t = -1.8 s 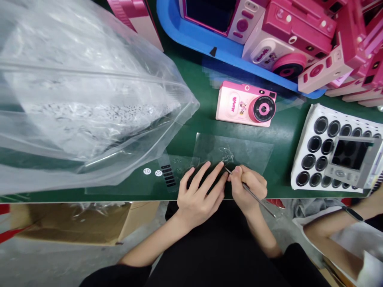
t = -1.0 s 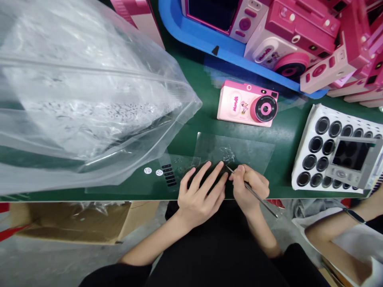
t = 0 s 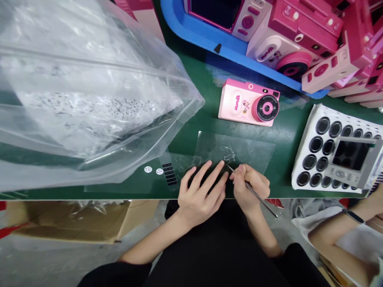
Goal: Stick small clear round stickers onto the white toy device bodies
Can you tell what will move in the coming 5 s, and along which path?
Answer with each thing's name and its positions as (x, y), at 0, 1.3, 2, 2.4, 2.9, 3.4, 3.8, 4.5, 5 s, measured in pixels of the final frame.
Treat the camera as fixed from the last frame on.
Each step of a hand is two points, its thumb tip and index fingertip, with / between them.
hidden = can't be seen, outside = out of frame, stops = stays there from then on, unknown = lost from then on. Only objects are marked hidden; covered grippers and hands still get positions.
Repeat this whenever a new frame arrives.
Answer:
metal tweezers: (253, 191) (284, 191) (285, 144) stops
white toy camera with flip screen: (353, 162) (353, 162) (365, 164) (333, 175) (227, 202) (250, 221) (237, 198) (237, 209) (247, 224)
left hand: (222, 183)/(228, 174) (222, 185)/(231, 180) (226, 205)/(229, 207) (243, 229)/(247, 217) (239, 278)/(210, 179) outside/(239, 195) (254, 255)/(216, 170) (260, 284)/(210, 188) outside/(211, 205)
right hand: (240, 166)/(241, 188) (277, 168)/(274, 173) (375, 187)/outside outside/(379, 184) (235, 244)/(234, 205) (315, 223)/(272, 183) (254, 243)/(261, 205) (248, 274)/(242, 239) unknown

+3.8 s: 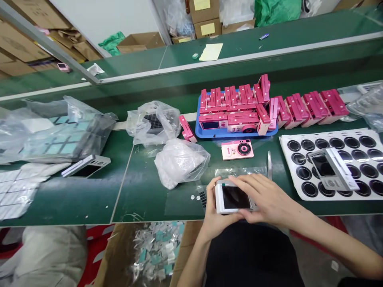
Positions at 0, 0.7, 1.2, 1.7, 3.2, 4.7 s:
white toy camera with flip screen: (236, 198) (233, 199) (237, 203) (229, 201) (230, 206) (221, 206)
left hand: (243, 217)/(218, 179) (241, 220)/(213, 181) (240, 228)/(213, 185) (235, 225)/(207, 183) (229, 237)/(204, 187) (220, 233)/(198, 189)
right hand: (240, 208)/(228, 179) (234, 215)/(218, 184) (235, 194)/(220, 171) (228, 212)/(208, 184) (227, 175)/(211, 161) (212, 189)/(196, 169)

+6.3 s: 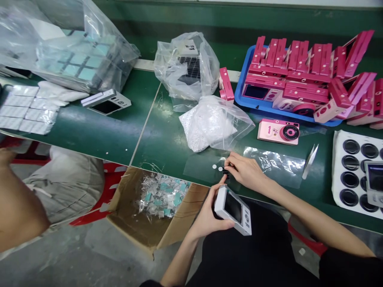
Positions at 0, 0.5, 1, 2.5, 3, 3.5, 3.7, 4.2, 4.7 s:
white toy camera with flip screen: (233, 210) (254, 215) (264, 226) (276, 217) (260, 237) (268, 219) (271, 211) (297, 222) (283, 217)
left hand: (235, 227)/(226, 186) (246, 248)/(226, 187) (253, 259)/(228, 193) (236, 225)/(250, 189) (260, 228)/(274, 220) unknown
right hand: (228, 166)/(228, 169) (267, 200)/(268, 206) (273, 200)/(276, 209) (275, 196)/(260, 188) unknown

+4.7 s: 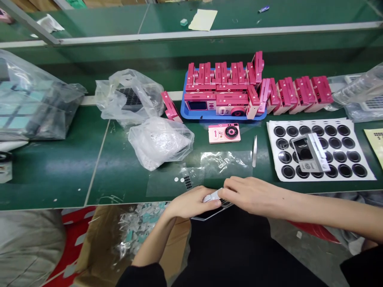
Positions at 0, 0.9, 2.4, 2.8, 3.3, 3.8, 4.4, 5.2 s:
white toy camera with flip screen: (214, 204) (220, 228) (42, 142) (39, 153) stops
white toy camera with flip screen: (309, 153) (309, 153) (311, 153) (210, 191) (207, 185) (208, 185) (211, 184) (201, 181)
left hand: (222, 203)/(208, 207) (209, 216)/(225, 215) (63, 133)/(49, 143) (189, 206)/(198, 166) (201, 204)/(195, 170) (197, 203)/(194, 169) (198, 209)/(196, 171) (191, 197)/(192, 167)
right hand: (234, 193)/(224, 199) (229, 216)/(216, 213) (316, 157)/(322, 149) (219, 177)/(209, 169) (206, 194)/(200, 169) (210, 188)/(199, 164) (218, 157)/(205, 153) (221, 176)/(213, 179)

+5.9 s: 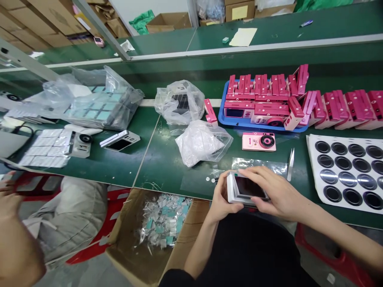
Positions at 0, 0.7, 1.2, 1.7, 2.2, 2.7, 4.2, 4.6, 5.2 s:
white toy camera with flip screen: (248, 188) (249, 187) (255, 191) (255, 192) (242, 201) (221, 213) (234, 220) (232, 211) (239, 227)
left hand: (244, 209)/(235, 173) (246, 205)/(235, 171) (248, 211)/(238, 174) (247, 212)/(238, 174) (231, 216)/(231, 181) (211, 223)/(214, 192) (232, 253)/(221, 203) (210, 240)/(222, 195) (237, 232)/(250, 217)
right hand: (252, 196)/(239, 171) (251, 200)/(239, 171) (260, 171)/(244, 157) (259, 183)/(241, 166) (238, 166)/(233, 163) (217, 178)/(217, 179) (245, 202)/(239, 198) (242, 195)/(234, 189) (189, 138)/(190, 144)

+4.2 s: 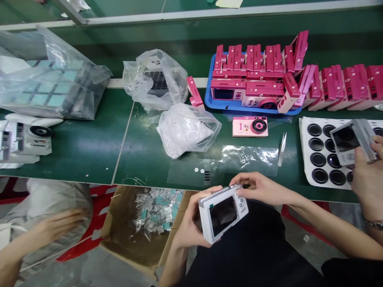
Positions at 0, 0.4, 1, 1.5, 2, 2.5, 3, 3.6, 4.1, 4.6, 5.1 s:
white toy camera with flip screen: (223, 213) (221, 204) (229, 218) (222, 207) (231, 203) (232, 202) (233, 207) (236, 229) (238, 216) (239, 217) hidden
left hand: (221, 248)/(209, 197) (197, 238)/(211, 187) (226, 225)/(241, 206) (215, 214)/(229, 196) (230, 208)/(236, 192) (233, 206)/(239, 196) (235, 203)/(232, 209) (230, 217)/(237, 220) (228, 201)/(238, 204) (231, 201)/(241, 211) unknown
right hand: (235, 193)/(229, 189) (232, 187)/(223, 181) (171, 126)/(171, 133) (188, 134)/(189, 138) (239, 178)/(244, 181) (242, 179)/(231, 181) (248, 193)/(228, 185) (246, 211)/(237, 215) (247, 200)/(234, 196) (248, 202)/(235, 200) (380, 163)/outside

